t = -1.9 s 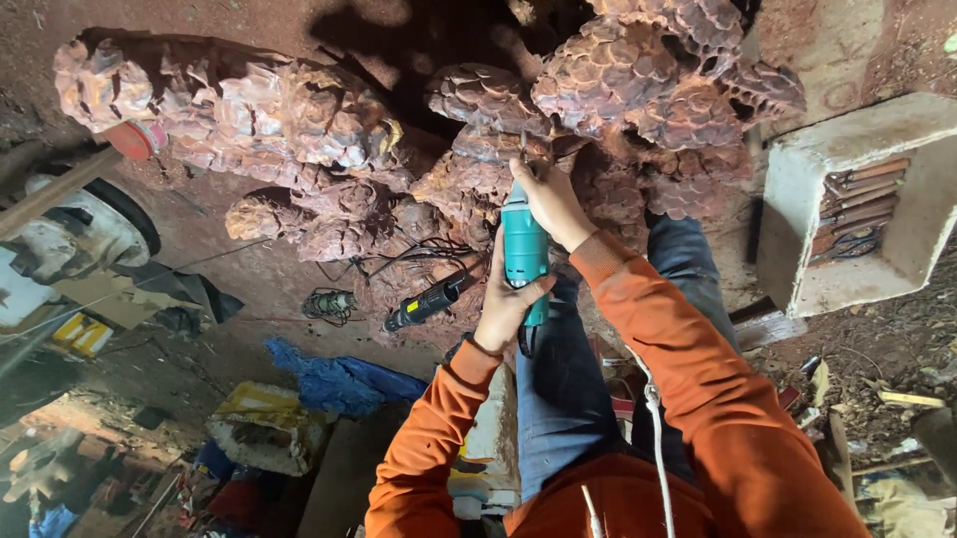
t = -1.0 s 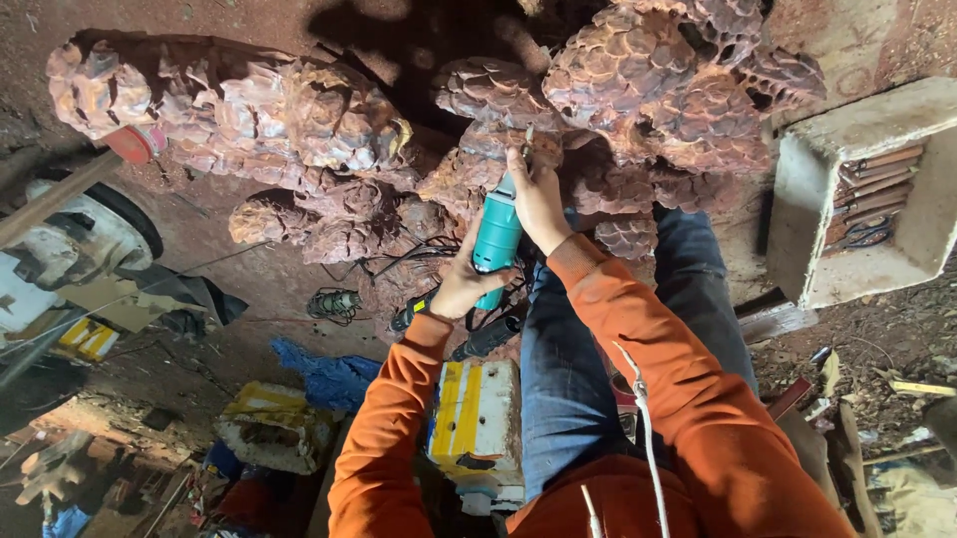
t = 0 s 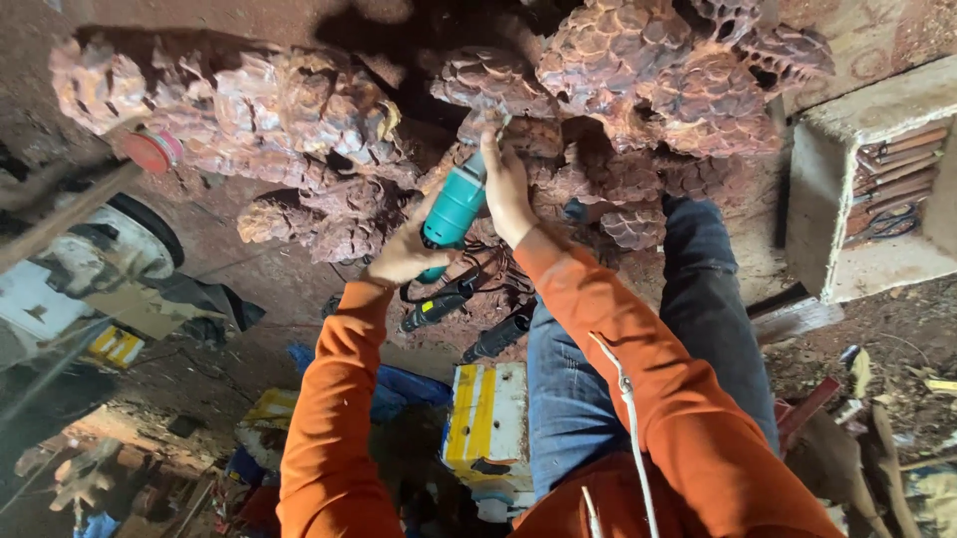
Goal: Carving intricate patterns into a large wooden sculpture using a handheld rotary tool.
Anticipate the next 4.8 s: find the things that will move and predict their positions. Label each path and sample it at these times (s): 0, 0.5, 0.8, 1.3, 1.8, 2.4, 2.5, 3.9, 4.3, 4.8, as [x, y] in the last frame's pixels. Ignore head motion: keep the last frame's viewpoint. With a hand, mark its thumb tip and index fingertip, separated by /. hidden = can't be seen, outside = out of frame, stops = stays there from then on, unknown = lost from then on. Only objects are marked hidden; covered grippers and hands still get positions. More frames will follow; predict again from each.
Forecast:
teal rotary tool: [456, 205] [442, 187] [438, 189] [442, 192] [472, 219] [488, 217] [488, 220] [504, 221] stops
left hand: [470, 261]/[454, 176] [436, 246]/[427, 166] [429, 239]/[424, 163] [431, 246]/[427, 171] [489, 267]/[456, 187] [513, 260]/[468, 190] [517, 260]/[468, 191] [541, 260]/[492, 197] [543, 259]/[495, 197] [532, 260]/[491, 195]
right hand: [485, 132]/[478, 157] [486, 131]/[479, 152] [476, 123]/[481, 145] [476, 127]/[479, 138] [480, 139]/[479, 141] [493, 137]/[481, 153] [489, 139]/[481, 151] [495, 142]/[502, 169] [500, 143]/[507, 169] [501, 140]/[505, 155]

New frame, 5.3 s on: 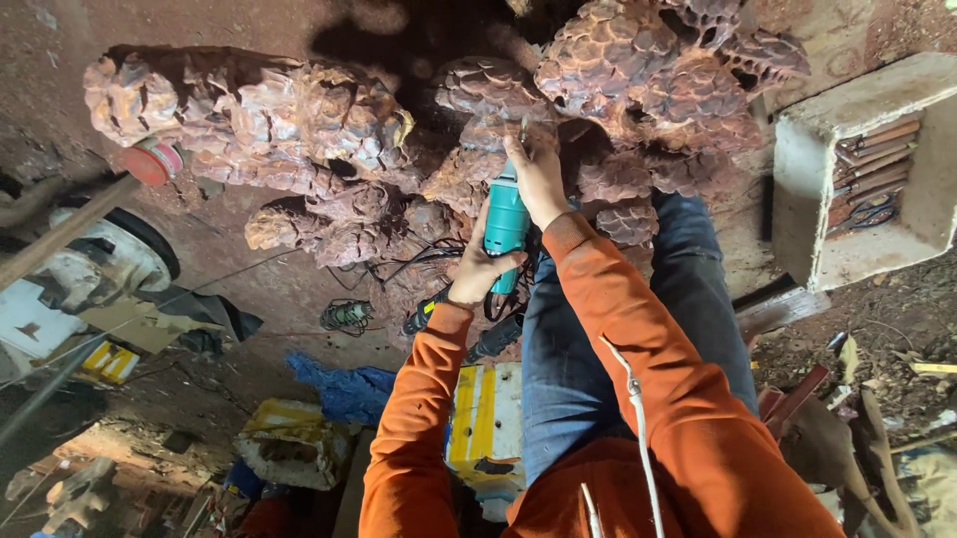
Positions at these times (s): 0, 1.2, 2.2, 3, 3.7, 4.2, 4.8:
teal rotary tool: [507, 215] [463, 192] [526, 231] [564, 227] [559, 217] [564, 214] [576, 216]
left hand: [528, 256]/[491, 194] [475, 248]/[454, 167] [561, 268]/[512, 209] [598, 252]/[543, 214] [596, 240]/[534, 202] [602, 240]/[538, 202] [620, 238]/[550, 206]
right hand: [505, 135]/[512, 168] [492, 117]/[498, 141] [510, 160]/[533, 173] [527, 160]/[550, 161] [530, 145]/[549, 159] [536, 142]/[548, 154] [546, 150]/[550, 148]

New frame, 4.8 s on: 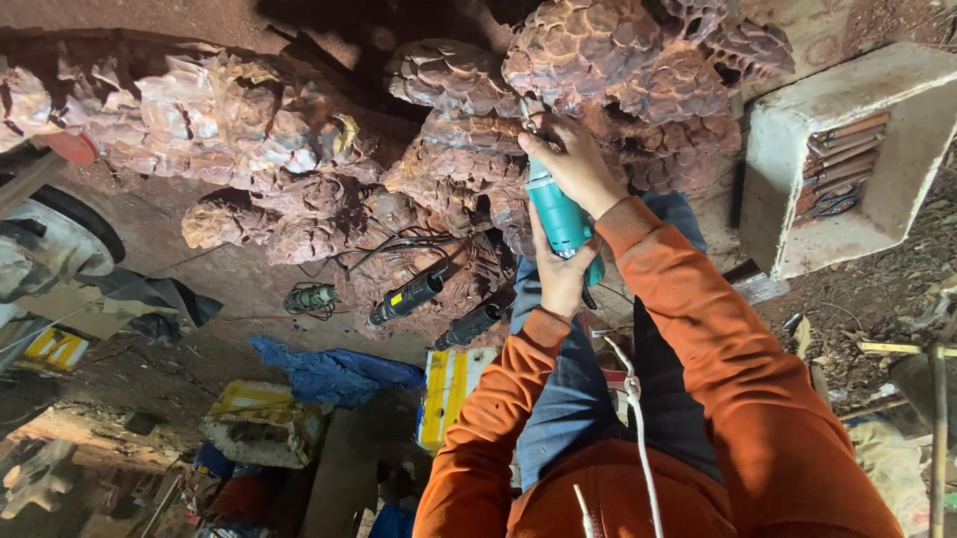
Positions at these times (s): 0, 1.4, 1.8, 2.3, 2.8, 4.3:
teal rotary tool: [556, 211] [545, 225] [547, 222] [572, 222] [579, 206] [579, 201]
left hand: [602, 235]/[528, 198] [592, 245]/[514, 221] [595, 248]/[519, 213] [625, 243]/[540, 214] [631, 222]/[545, 209] [617, 218]/[552, 195]
right hand: [524, 140]/[528, 137] [496, 161]/[508, 151] [508, 153]/[516, 154] [522, 151]/[538, 162] [517, 146]/[545, 171] [521, 133]/[558, 157]

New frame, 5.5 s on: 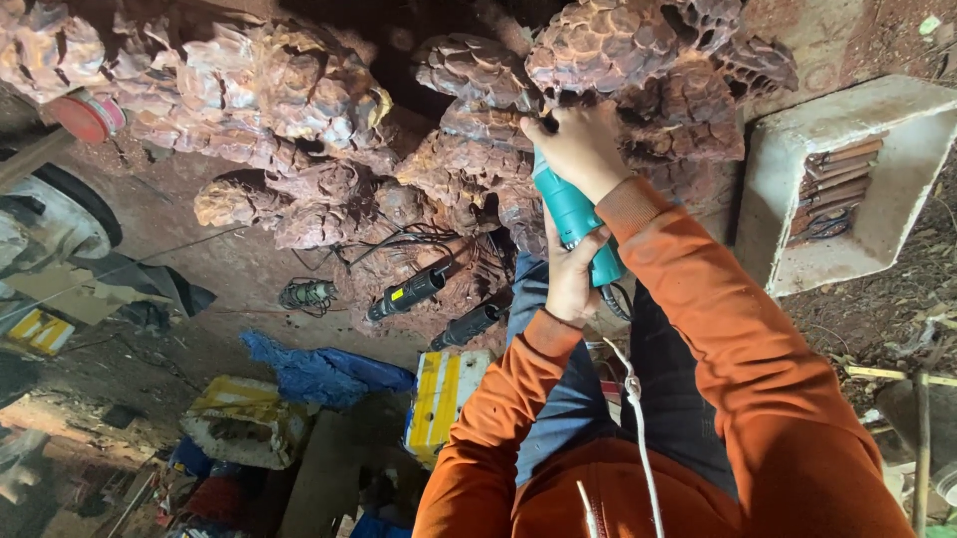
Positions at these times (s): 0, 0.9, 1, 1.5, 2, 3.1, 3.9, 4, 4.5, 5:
teal rotary tool: [568, 208] [538, 190] [542, 183] [503, 179] [539, 173] [467, 185] [477, 179] [481, 184] [588, 292] [633, 324]
left hand: [610, 228]/[545, 192] [581, 225]/[523, 178] [584, 215]/[523, 166] [539, 211]/[486, 158] [573, 201]/[512, 149] [506, 222]/[449, 164] [524, 220]/[466, 159] [530, 226]/[468, 163] [605, 381]/[559, 284] [669, 399]/[628, 333]
right hand: [524, 132]/[550, 151] [508, 106]/[529, 110] [512, 95]/[530, 97] [468, 87]/[480, 87] [515, 76]/[533, 95] [456, 91]/[471, 117] [483, 93]/[480, 126] [483, 101]/[481, 128] [587, 196]/[578, 217] [611, 248]/[609, 269]

